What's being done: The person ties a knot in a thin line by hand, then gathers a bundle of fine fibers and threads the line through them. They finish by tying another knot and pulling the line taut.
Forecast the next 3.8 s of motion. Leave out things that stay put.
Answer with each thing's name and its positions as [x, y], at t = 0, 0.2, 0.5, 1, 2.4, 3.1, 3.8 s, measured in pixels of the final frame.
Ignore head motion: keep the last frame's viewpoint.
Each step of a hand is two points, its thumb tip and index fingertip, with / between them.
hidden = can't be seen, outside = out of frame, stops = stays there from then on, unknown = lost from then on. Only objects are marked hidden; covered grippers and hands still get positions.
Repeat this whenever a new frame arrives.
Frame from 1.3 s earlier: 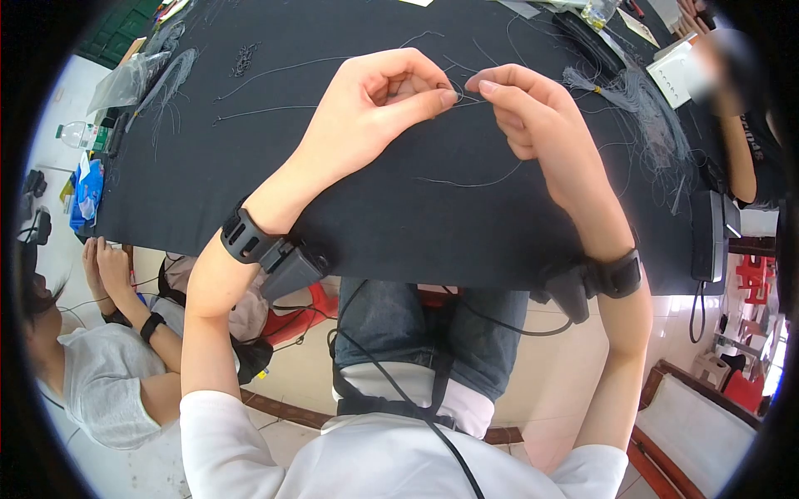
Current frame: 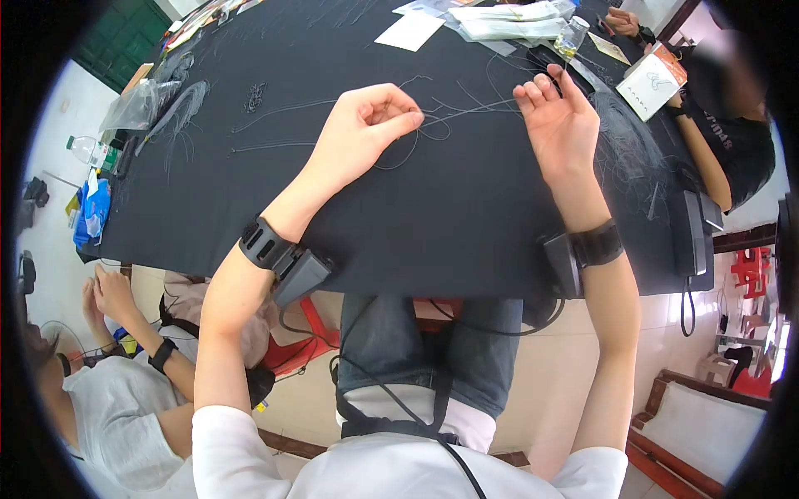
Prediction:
thin gray line: [426, 117] [423, 117] [423, 119] [454, 154] [470, 182] [465, 184] [469, 178]
left hand: [422, 118]/[421, 118] [416, 120]/[414, 121] [414, 119]/[412, 123] [440, 153]/[448, 145] [443, 189]/[460, 174] stops
right hand: [570, 74]/[550, 69] [571, 73]/[552, 67] [570, 70]/[547, 71] [487, 138]/[487, 157] [489, 193]/[493, 199] [481, 193]/[484, 198] [486, 185]/[489, 192]

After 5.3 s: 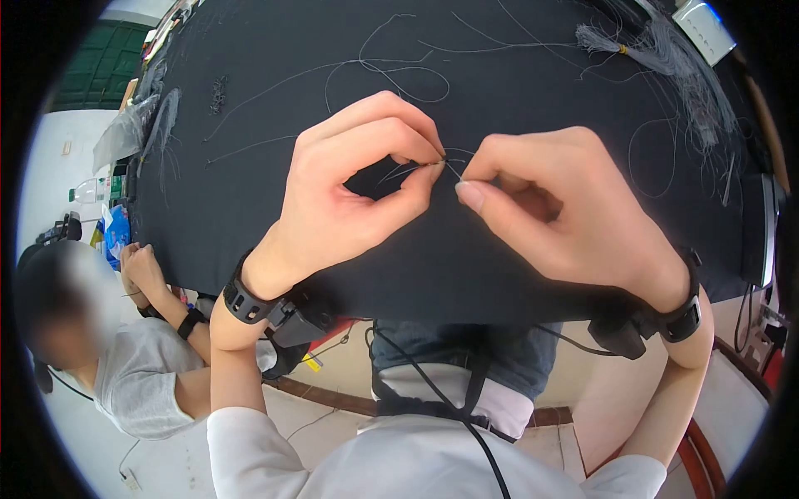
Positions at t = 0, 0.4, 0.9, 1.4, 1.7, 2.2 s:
thin gray line: [447, 163] [460, 190] [459, 184] [448, 159] [443, 149] [450, 165]
left hand: [419, 169]/[426, 164] [429, 200]/[444, 193] [435, 196]/[443, 185] [428, 170]/[432, 162] [424, 157]/[424, 153] [430, 172]/[434, 169]
right hand: [474, 197]/[489, 196] [487, 156]/[490, 158] [474, 163]/[476, 158] [464, 183]/[478, 179] [465, 190]/[483, 189] [463, 214]/[477, 209]

